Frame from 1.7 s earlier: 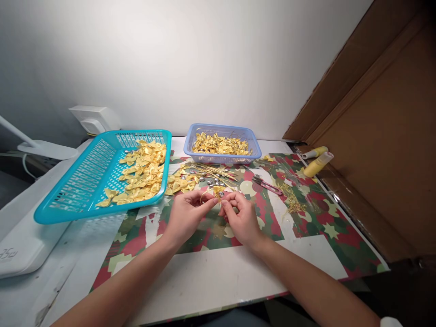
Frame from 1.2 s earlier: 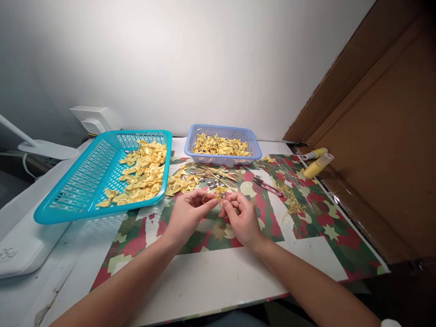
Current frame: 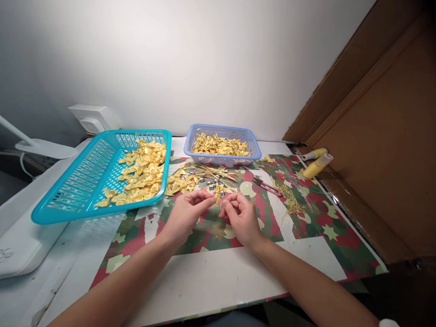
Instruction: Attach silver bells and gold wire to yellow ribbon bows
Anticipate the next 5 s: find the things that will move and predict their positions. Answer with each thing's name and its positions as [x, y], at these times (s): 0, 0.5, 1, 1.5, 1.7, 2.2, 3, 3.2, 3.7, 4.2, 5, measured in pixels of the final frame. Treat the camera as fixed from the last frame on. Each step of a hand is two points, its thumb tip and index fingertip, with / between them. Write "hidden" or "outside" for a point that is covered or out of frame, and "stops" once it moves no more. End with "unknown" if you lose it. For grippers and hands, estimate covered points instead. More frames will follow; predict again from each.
left hand: [219, 198]/[214, 201] [218, 199]/[212, 200] [219, 199]/[213, 201] [219, 197]/[212, 199] [220, 199]/[213, 200] [219, 196]/[215, 196] [218, 198]/[215, 203] [217, 196]/[214, 203] [218, 199]/[214, 205] [218, 200]/[214, 208] [221, 204]/[215, 212]

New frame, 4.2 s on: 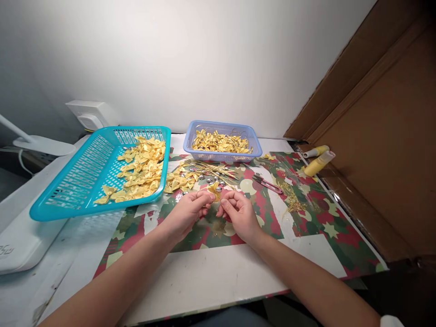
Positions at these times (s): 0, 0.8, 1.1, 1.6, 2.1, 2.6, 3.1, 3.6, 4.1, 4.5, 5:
yellow ribbon bow with silver bell and gold thread: [215, 191] [217, 194] [220, 192] [219, 192] [218, 191] [215, 193] [215, 200] [216, 200] [219, 201] stops
left hand: [218, 197]/[213, 205] [220, 201]/[214, 210] [221, 198]/[219, 200] [221, 200]/[216, 201] [215, 194]/[211, 199] [214, 196]/[211, 199] [217, 202]/[218, 203] [222, 203]/[222, 204] [220, 204]/[220, 206] [220, 205]/[219, 209] [221, 207]/[218, 211]
right hand: [220, 198]/[222, 204] [219, 199]/[219, 203] [221, 197]/[219, 200] [220, 198]/[219, 206] [229, 193]/[227, 182] [248, 187]/[239, 186] [224, 200]/[220, 200] [221, 198]/[221, 201] [227, 190]/[226, 193] [237, 181]/[236, 186] [245, 180]/[245, 177]

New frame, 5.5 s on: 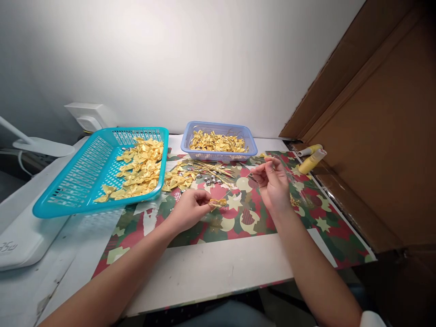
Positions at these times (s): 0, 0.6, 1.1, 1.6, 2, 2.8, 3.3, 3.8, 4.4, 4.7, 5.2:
yellow ribbon bow with silver bell and gold thread: [217, 203] [215, 199] [218, 201] [212, 190] [215, 191] [215, 194] [212, 197] [212, 197] [221, 211] stops
left hand: [217, 205]/[214, 209] [217, 201]/[213, 203] [221, 199]/[212, 201] [216, 190]/[215, 191] [216, 190]/[212, 192] [221, 197]/[214, 194] [212, 198]/[215, 197] [215, 198]/[217, 194] [220, 213]/[224, 212] [224, 214]/[224, 209] [225, 210]/[219, 210]
right hand: [268, 161]/[266, 161] [268, 158]/[269, 160] [264, 161]/[265, 164] [219, 202]/[218, 199] [218, 200]/[215, 202] [220, 195]/[224, 199] [216, 195]/[222, 203] [219, 197]/[222, 201] [274, 159]/[277, 159] [273, 159]/[276, 160] [272, 158]/[274, 160]

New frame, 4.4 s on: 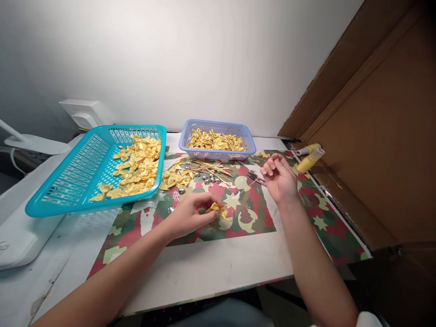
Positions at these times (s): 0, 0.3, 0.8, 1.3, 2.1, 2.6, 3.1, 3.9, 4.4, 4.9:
yellow ribbon bow with silver bell and gold thread: [219, 210] [219, 211] [218, 209] [218, 212] [217, 213] [218, 214] [215, 217] [223, 221] [219, 218] [218, 219]
left hand: [218, 212]/[222, 211] [223, 213]/[222, 208] [223, 209]/[217, 209] [220, 209]/[214, 208] [216, 211]/[214, 210] [214, 212]/[217, 212] [211, 197]/[210, 193] [223, 213]/[220, 216] [218, 215]/[216, 220] [217, 216]/[219, 218]
right hand: [273, 158]/[276, 158] [271, 158]/[274, 158] [270, 157]/[272, 159] [260, 159]/[261, 162] [263, 159]/[264, 161] [261, 161]/[262, 162] [257, 164]/[256, 164] [261, 163]/[261, 163] [267, 161]/[269, 162] [264, 161]/[264, 162]

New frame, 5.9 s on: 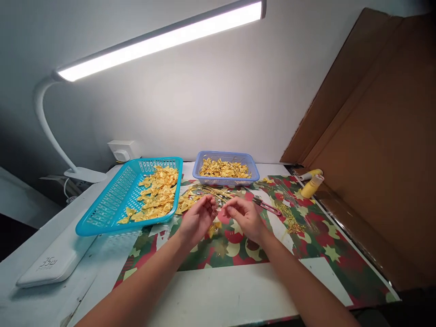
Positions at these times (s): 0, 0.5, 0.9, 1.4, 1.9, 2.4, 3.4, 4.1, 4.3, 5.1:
yellow ribbon bow with silver bell and gold thread: [215, 228] [222, 221] [217, 223] [211, 226] [207, 224] [206, 224] [207, 220] [220, 232] [219, 227] [217, 222]
left hand: [209, 194]/[214, 203] [223, 211]/[224, 223] [221, 211]/[221, 225] [217, 216]/[210, 232] [209, 211]/[198, 226] [210, 211]/[200, 225] [214, 211]/[214, 225] [219, 227]/[227, 225] [216, 215]/[221, 215] [218, 217]/[214, 222]
right hand: [226, 206]/[222, 209] [225, 206]/[220, 204] [225, 213]/[225, 216] [228, 207]/[227, 210] [231, 204]/[230, 209] [223, 212]/[223, 217] [224, 208]/[223, 209] [230, 210]/[231, 213] [228, 212]/[229, 215] [225, 207]/[225, 209]

